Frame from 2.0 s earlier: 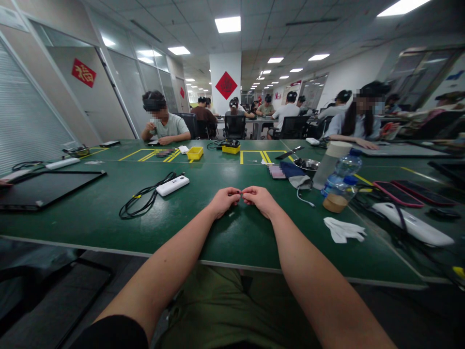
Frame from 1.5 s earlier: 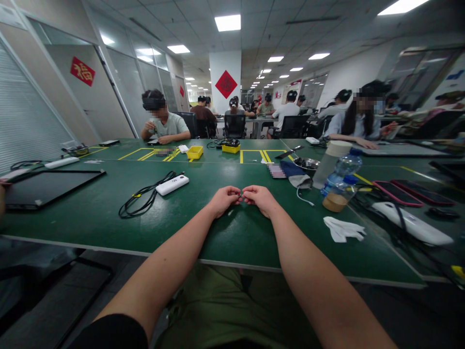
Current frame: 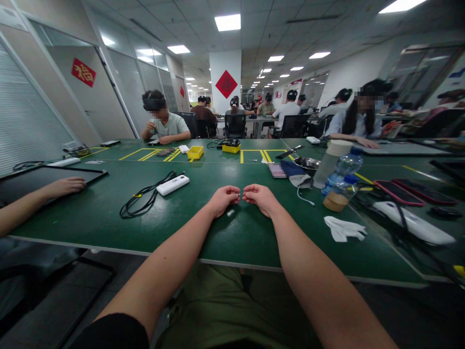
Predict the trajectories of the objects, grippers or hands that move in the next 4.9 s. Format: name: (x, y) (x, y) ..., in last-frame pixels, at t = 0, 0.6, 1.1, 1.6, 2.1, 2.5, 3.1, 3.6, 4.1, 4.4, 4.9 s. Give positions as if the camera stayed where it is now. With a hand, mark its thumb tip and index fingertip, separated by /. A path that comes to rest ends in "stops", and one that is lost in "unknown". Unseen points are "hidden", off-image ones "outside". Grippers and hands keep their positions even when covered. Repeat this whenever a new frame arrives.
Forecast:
left hand: (240, 197)/(240, 192) (241, 196)/(240, 192) (241, 196)/(241, 194) (241, 196)/(242, 194) (242, 196)/(244, 191) (244, 194)/(244, 194) (230, 188)/(231, 189) (210, 194)/(209, 195) (167, 189)/(171, 191) (179, 180)/(189, 186) (243, 188)/(246, 186)

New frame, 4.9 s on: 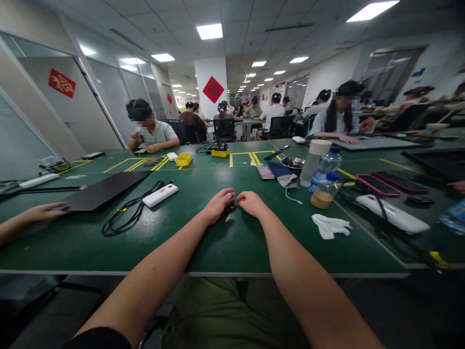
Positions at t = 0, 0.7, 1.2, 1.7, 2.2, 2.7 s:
left hand: (231, 194)/(234, 190) (230, 207)/(232, 202) (229, 203)/(228, 197) stops

